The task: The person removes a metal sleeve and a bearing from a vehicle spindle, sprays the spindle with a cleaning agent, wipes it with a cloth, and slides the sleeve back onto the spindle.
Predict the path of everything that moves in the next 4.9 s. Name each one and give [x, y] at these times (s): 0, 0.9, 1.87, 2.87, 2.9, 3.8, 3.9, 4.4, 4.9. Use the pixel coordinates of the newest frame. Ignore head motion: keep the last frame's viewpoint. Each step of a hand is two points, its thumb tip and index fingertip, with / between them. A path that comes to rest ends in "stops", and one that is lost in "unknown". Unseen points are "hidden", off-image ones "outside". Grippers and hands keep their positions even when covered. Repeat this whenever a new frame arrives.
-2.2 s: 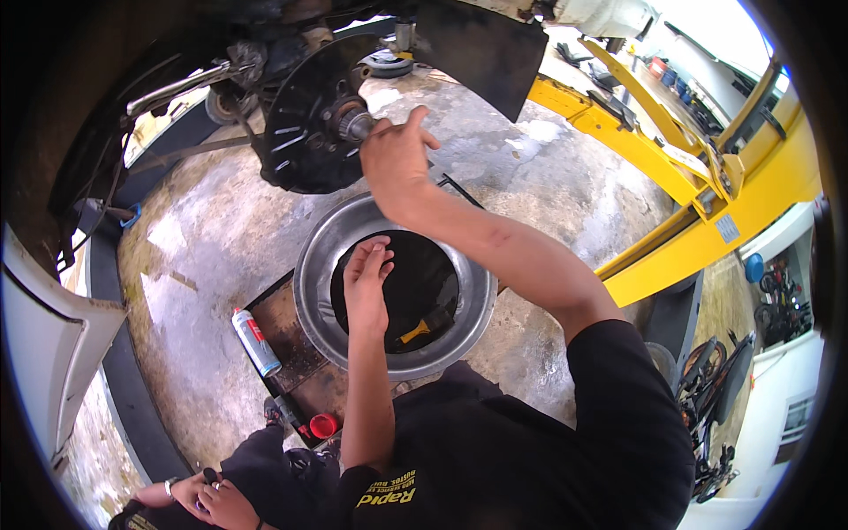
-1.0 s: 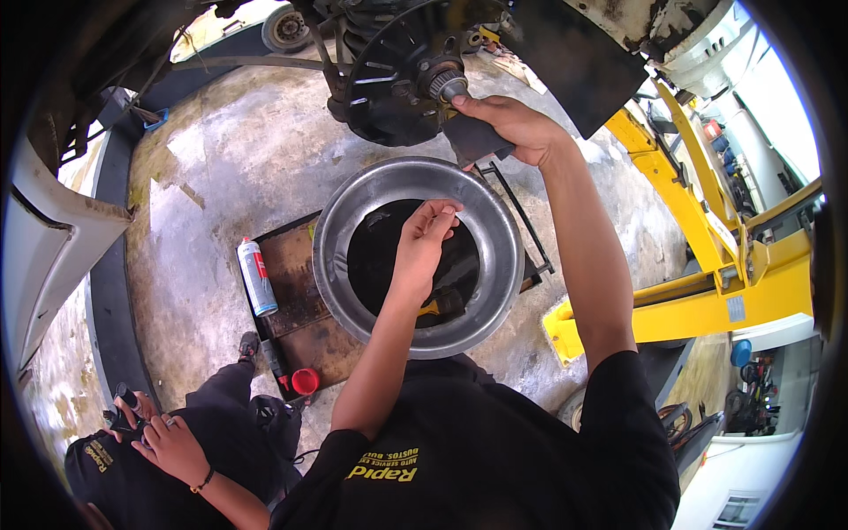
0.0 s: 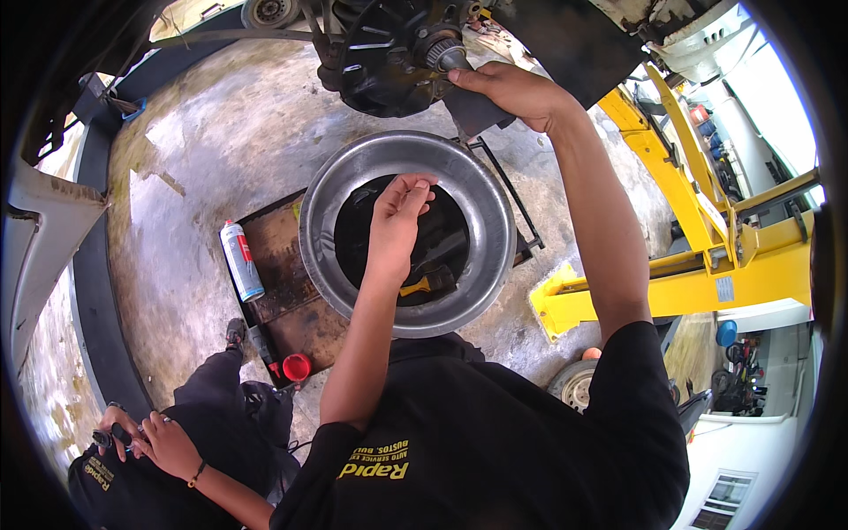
dark sandpaper sheet: [476, 110] [481, 112] [479, 111] [485, 170] [482, 169] [464, 114] stops
left hand: [424, 182]/[435, 182] [404, 179]/[415, 178] [445, 184]/[456, 185] [450, 179]/[465, 189] [450, 175]/[468, 187] [440, 90]/[441, 101] [440, 93]/[441, 105] [440, 99]/[439, 107] [438, 145]/[450, 134]
right hand: [455, 84]/[461, 95] [456, 75]/[463, 102] [456, 71]/[455, 98] [482, 129]/[512, 142] [480, 129]/[512, 146] [458, 75]/[453, 102] [454, 76]/[449, 101] [452, 85]/[462, 104] [453, 95]/[464, 97]

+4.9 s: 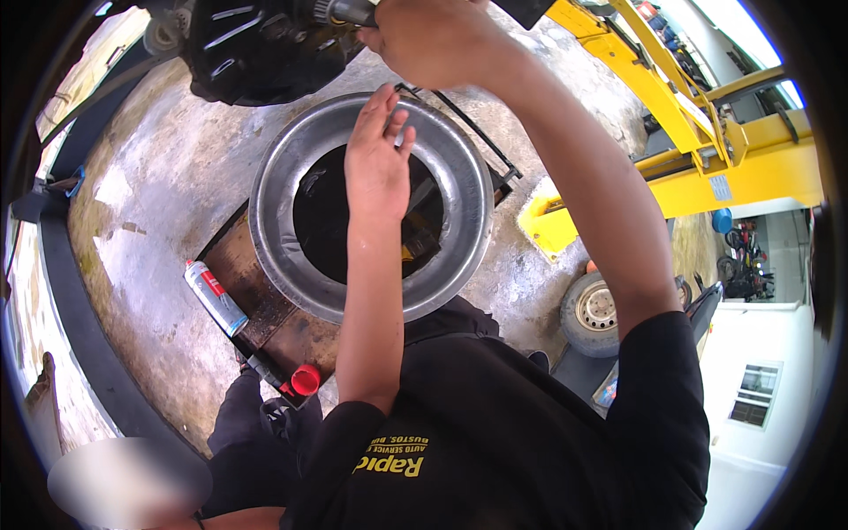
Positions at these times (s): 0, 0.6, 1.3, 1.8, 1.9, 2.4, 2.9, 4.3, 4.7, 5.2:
dark sandpaper sheet: [398, 63] [392, 58] [401, 60] [406, 59] hidden hidden hidden [391, 25] [405, 62] [406, 60]
left hand: [374, 106]/[385, 88] [332, 128]/[345, 110] [325, 125]/[332, 112] [330, 124]/[334, 113] [336, 117]/[341, 107] [363, 110]/[368, 101] [362, 106]/[368, 98] [351, 112]/[353, 103] [353, 112]/[355, 103] [329, 113]/[333, 102]
right hand: [372, 43]/[389, 41] [372, 32]/[387, 52] [383, 54]/[399, 40] [392, 43]/[396, 37] [404, 46]/[411, 33] [412, 46]/[413, 37] [393, 40]/[422, 30] [388, 44]/[414, 37] [381, 33]/[400, 43] [380, 27]/[390, 46]

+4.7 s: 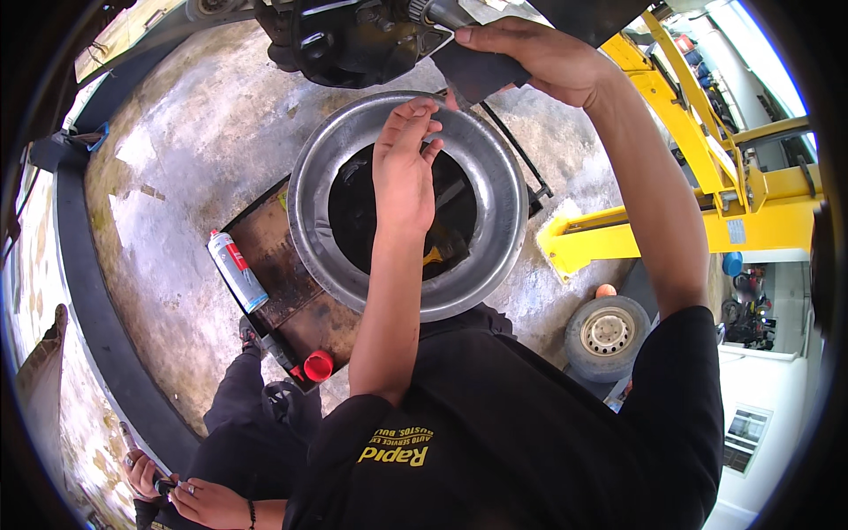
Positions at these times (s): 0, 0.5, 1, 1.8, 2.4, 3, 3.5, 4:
left hand: [420, 112]/[422, 103] [395, 108]/[398, 99] [387, 110]/[390, 100] [398, 99]/[411, 91] [382, 107]/[395, 96] [423, 102]/[424, 93] [415, 112]/[421, 100] [405, 112]/[412, 102]
right hand: [460, 41]/[472, 54] [461, 36]/[463, 55] [459, 50]/[465, 73] [468, 65]/[473, 55] [458, 41]/[449, 58] [455, 43]/[451, 72] [455, 43]/[459, 64] [457, 43]/[460, 69]

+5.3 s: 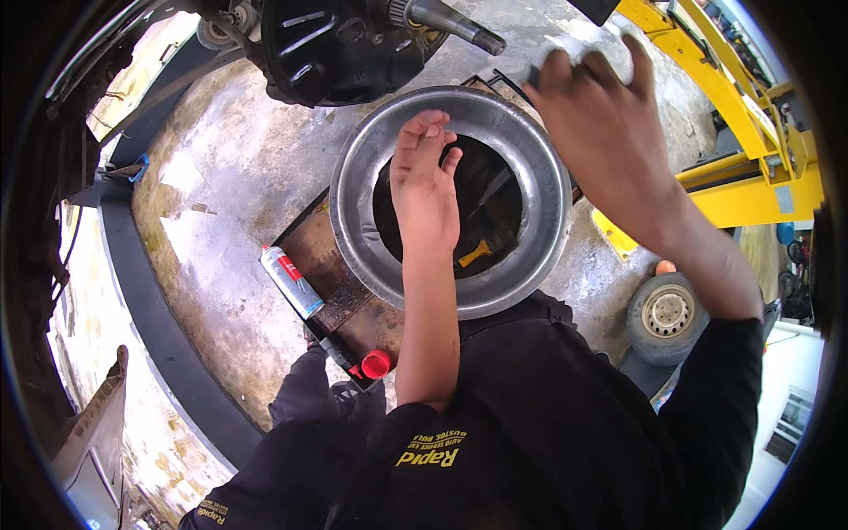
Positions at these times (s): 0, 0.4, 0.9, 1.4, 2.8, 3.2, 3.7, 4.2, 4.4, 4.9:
dark sandpaper sheet: [535, 79] [622, 177] [571, 158] [586, 155] hidden hidden hidden hidden hidden hidden
small tapered roller bearing: hidden hidden hidden [737, 93] [493, 103] [506, 91] [535, 90] [555, 96] [556, 100] [550, 107]
left hand: [432, 128]/[433, 117] [426, 25]/[458, 30] [466, 23]/[465, 17] [582, 99]/[602, 124] [526, 98]/[520, 98] [499, 73]/[498, 73] [491, 66]/[491, 64] [499, 61]/[495, 62] [497, 64]/[493, 63] [506, 65]/[480, 59]
right hand: [539, 95]/[564, 85] [613, 165]/[621, 169] [560, 150]/[563, 153] [614, 136]/[614, 131] [531, 110]/[544, 55] [505, 92]/[525, 44] [498, 84]/[526, 37] [500, 83]/[530, 35] [499, 83]/[531, 36] [506, 82]/[537, 46]

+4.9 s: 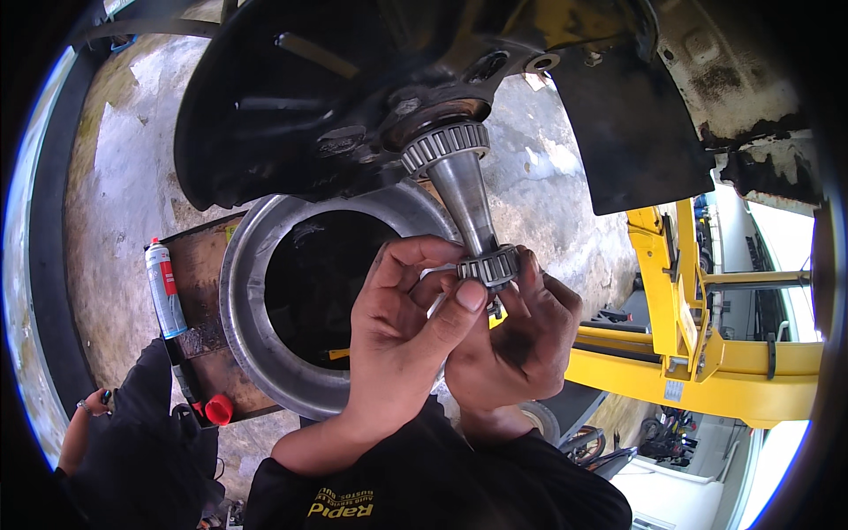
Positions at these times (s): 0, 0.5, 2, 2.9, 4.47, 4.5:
small tapered roller bearing: [488, 268] [495, 272] [467, 236] [405, 189] hidden hidden
left hand: [478, 291]/[454, 248] [485, 298]/[456, 251] [454, 277]/[432, 245] [479, 280]/[437, 218] [287, 206]/[274, 158] [290, 204]/[275, 153]
right hand: [463, 283]/[524, 266] [473, 279]/[530, 260] [457, 268]/[518, 237] [461, 266]/[464, 214] [694, 289]/[692, 286] [688, 290]/[685, 282]

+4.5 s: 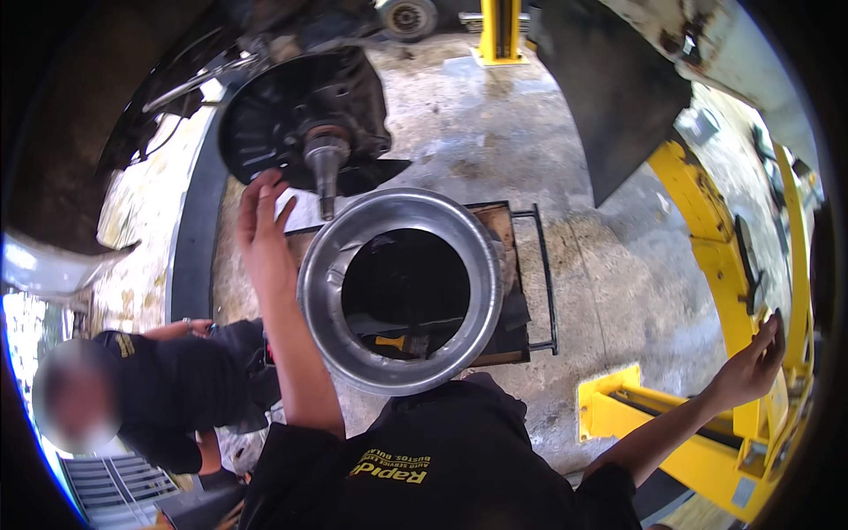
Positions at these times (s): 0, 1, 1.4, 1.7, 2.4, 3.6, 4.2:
large tapered roller bearing: [326, 147] [330, 158] [338, 219] [324, 269] [780, 309] hidden hidden
aerosol cleaner can with red nozzle: [274, 273] [274, 273] [274, 273] [274, 273] [274, 273] [264, 267] [345, 313]
left hand: [260, 196]/[266, 179] [331, 240]/[298, 160] [329, 239]/[306, 174] [315, 275]/[308, 253] [355, 243]/[357, 220] [283, 291]/[257, 287] [358, 380]/[330, 343]
right hand: [742, 296]/[748, 288] [334, 245]/[345, 140] [328, 242]/[346, 157] [336, 273]/[342, 233] [784, 303]/[789, 301] [302, 331]/[300, 300] [324, 281]/[336, 221]

